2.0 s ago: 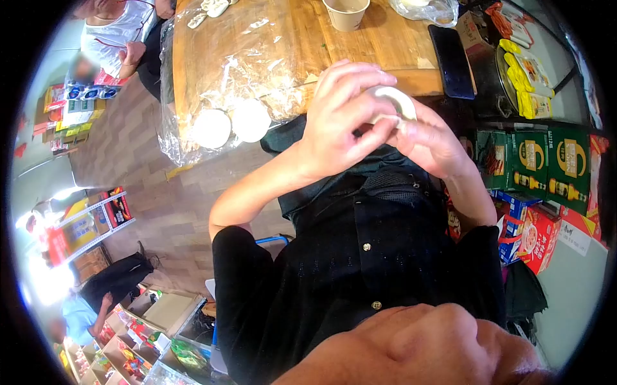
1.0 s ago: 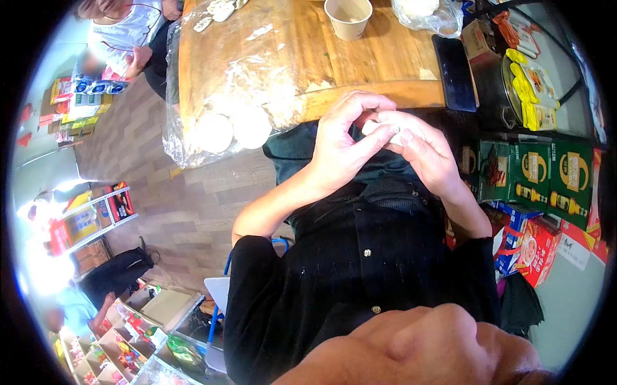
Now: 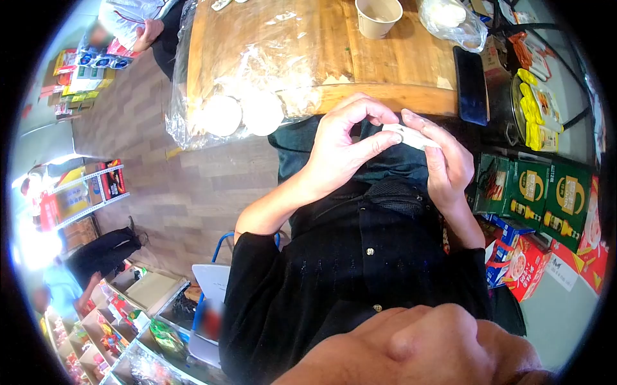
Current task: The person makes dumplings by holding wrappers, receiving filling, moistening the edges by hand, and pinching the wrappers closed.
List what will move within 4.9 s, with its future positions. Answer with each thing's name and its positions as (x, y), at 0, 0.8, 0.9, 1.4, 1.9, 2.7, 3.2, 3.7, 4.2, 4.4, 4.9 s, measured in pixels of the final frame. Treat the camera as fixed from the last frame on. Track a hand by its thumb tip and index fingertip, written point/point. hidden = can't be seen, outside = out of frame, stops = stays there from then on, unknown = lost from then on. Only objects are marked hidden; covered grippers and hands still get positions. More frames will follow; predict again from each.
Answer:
white folded dumpling: (410, 137) (398, 138) (395, 138) (387, 136) (366, 137) (370, 118) (361, 119) (360, 127) (353, 123) stops
left hand: (391, 142)/(389, 120) (382, 140)/(377, 135) (378, 139)/(374, 134) (374, 137)/(369, 130) (381, 148)/(378, 112) (369, 119)/(366, 112) (375, 123)/(367, 99) (375, 133)/(371, 105) (362, 128)/(357, 98) (365, 128)/(361, 99) (360, 124)/(350, 87)
right hand: (426, 138)/(417, 119) (412, 137)/(408, 123) (408, 136)/(405, 121) (402, 135)/(398, 124) (383, 139)/(380, 129) (393, 120)/(402, 82) (386, 133)/(393, 94) (383, 129)/(401, 88) (372, 138)/(384, 95) (374, 132)/(392, 89) (374, 132)/(391, 90)

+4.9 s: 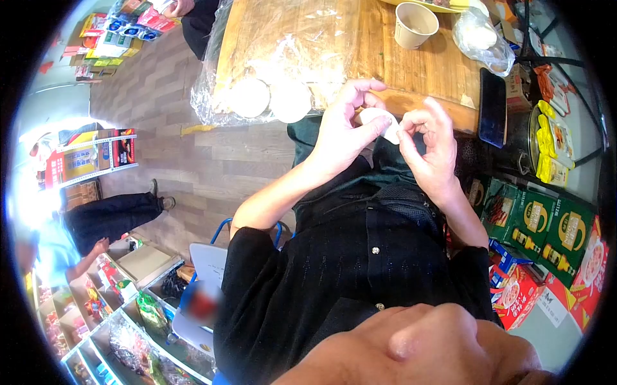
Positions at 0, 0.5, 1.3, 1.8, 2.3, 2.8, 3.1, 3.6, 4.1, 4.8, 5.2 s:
white folded dumpling: (382, 122) (383, 125) (383, 131) (385, 133) (386, 135) (384, 139) (387, 146) (381, 141) (381, 118) (391, 112) (391, 114)
left hand: (388, 124)/(383, 88) (389, 131)/(390, 95) (387, 138)/(384, 101) (389, 133)/(378, 90) (381, 136)/(370, 92) (381, 135)/(370, 93) (381, 137)/(371, 97) (379, 140)/(372, 98) (369, 115)/(346, 69) (380, 113)/(378, 71) (381, 117)/(395, 87)
right hand: (399, 134)/(422, 97) (399, 132)/(426, 93) (396, 136)/(419, 96) (392, 143)/(415, 103) (395, 137)/(413, 100) (390, 138)/(408, 98) (392, 143)/(408, 104) (387, 139)/(384, 128) (390, 121)/(404, 82) (392, 123)/(400, 86) (389, 123)/(398, 84)

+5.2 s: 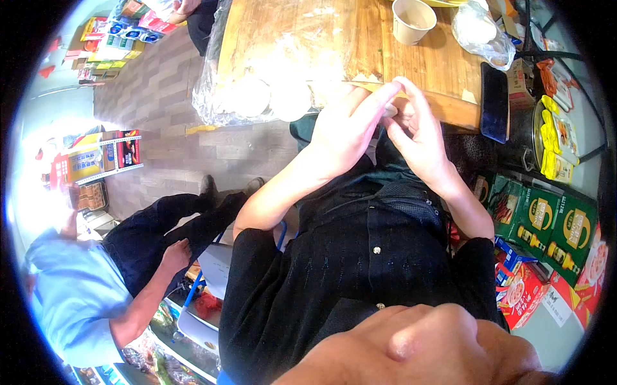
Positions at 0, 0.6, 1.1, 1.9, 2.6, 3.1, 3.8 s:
white folded dumpling: (389, 111) (365, 88) (306, 27) outside stops
left hand: (379, 114)/(391, 83) (372, 106)/(374, 55) (315, 36)/(316, 21) outside outside (269, 39)/(268, 30) (284, 118)/(283, 107)
right hand: (387, 119)/(395, 80) (386, 104)/(381, 54) (409, 80)/(397, 46) (417, 80)/(404, 60) (443, 98)/(433, 76) (438, 102)/(427, 82) (396, 107)/(379, 93)

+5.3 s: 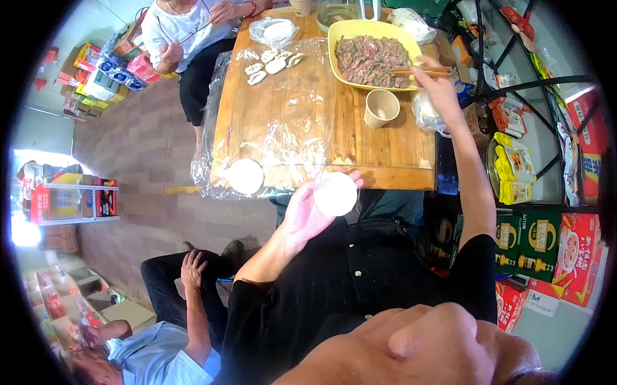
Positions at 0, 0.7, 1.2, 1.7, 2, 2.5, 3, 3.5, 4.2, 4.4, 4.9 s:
round white dumpling wrapper: (335, 194) (352, 185) (353, 177) (350, 173) (349, 173) (348, 173) (348, 172) (346, 169) (347, 159) (347, 171) (347, 174)
pair of wooden chopsticks: (422, 72) (422, 67) (408, 65) (407, 64) (411, 68) (406, 62) (401, 63) (392, 62) (418, 137) (421, 156) (429, 145)
dollop of meat filling: hidden hidden hidden hidden hidden hidden (348, 67) (346, 61) (342, 151) (344, 172) (347, 172)
left hand: (317, 179)/(349, 172) (346, 176)/(358, 172) (344, 166)/(361, 166) (342, 162)/(356, 160) (341, 162)/(355, 161) (340, 162)/(353, 159) (340, 161)/(354, 158) (338, 161)/(350, 157) (301, 127)/(358, 135) (300, 140)/(360, 149) (305, 147)/(355, 153)
right hand: (417, 66)/(418, 58) (418, 57)/(413, 55) (405, 55)/(398, 54) (400, 55)/(394, 55) (405, 58)/(399, 57) (402, 52)/(396, 50) (403, 51)/(395, 52) (384, 56)/(379, 53) (441, 132)/(429, 119) (444, 156)/(435, 122) (448, 140)/(438, 117)

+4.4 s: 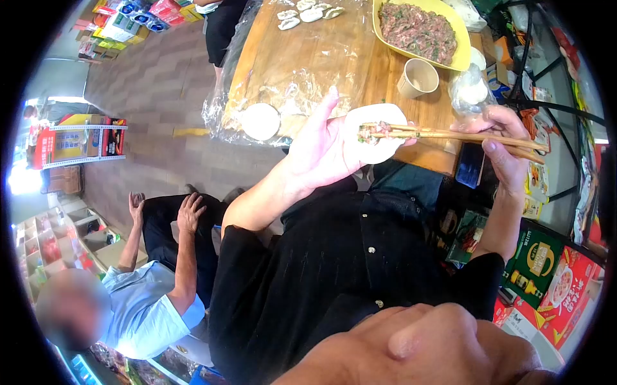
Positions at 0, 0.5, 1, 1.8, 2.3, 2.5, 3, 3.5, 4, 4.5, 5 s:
round white dumpling wrapper: (375, 133) (374, 136) (364, 133) (346, 133) (340, 142) (342, 141) (352, 136) (354, 128) (357, 133) (362, 134) (394, 150)
pair of wooden chopsticks: (458, 137) (463, 130) (460, 120) (448, 118) (425, 105) (463, 87) (434, 100) (458, 89) (429, 93) (502, 56) (479, 63)
dollop of meat filling: (374, 132) (378, 132) (365, 130) (347, 131) (343, 142) (344, 138) (355, 135) (358, 126) (363, 129) (364, 133) (397, 150)
left hand: (331, 88)/(395, 112) (334, 97)/(388, 115) (325, 96)/(378, 111) (308, 104)/(361, 110) (307, 113)/(354, 118) (314, 109)/(361, 115) (323, 103)/(372, 112) (328, 95)/(376, 112) (327, 96)/(378, 115) (338, 103)/(383, 117) (373, 116)/(415, 132)
right hand: (485, 144)/(483, 106) (494, 128)/(487, 101) (505, 122)/(498, 92) (502, 118)/(495, 102) (461, 78)/(451, 68) (473, 73)/(465, 63) (472, 81)/(456, 71) (501, 76)/(486, 61) (458, 75)/(442, 66) (512, 52)/(507, 45) (480, 83)/(480, 79)

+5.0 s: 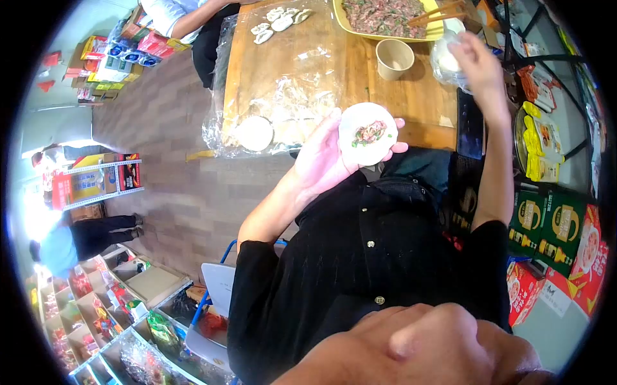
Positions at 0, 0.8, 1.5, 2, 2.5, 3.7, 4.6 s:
round white dumpling wrapper: (367, 134) (420, 150) (441, 143) (436, 141) (431, 137) (421, 129) (414, 147)
dollop of meat filling: (370, 133) (421, 151) (443, 145) (437, 143) (432, 138) hidden (418, 147)
left hand: (336, 105)/(387, 111) (413, 85)/(406, 66) (414, 82)/(392, 71) (430, 119)/(442, 105) (412, 146)/(426, 119) (434, 161)/(429, 119) (399, 169)/(413, 168)
right hand: (452, 45)/(453, 42) (447, 140)/(421, 131) (475, 141)/(447, 125) (470, 138)/(441, 124) (468, 128)/(434, 117) (453, 115)/(415, 104) (453, 138)/(419, 128)

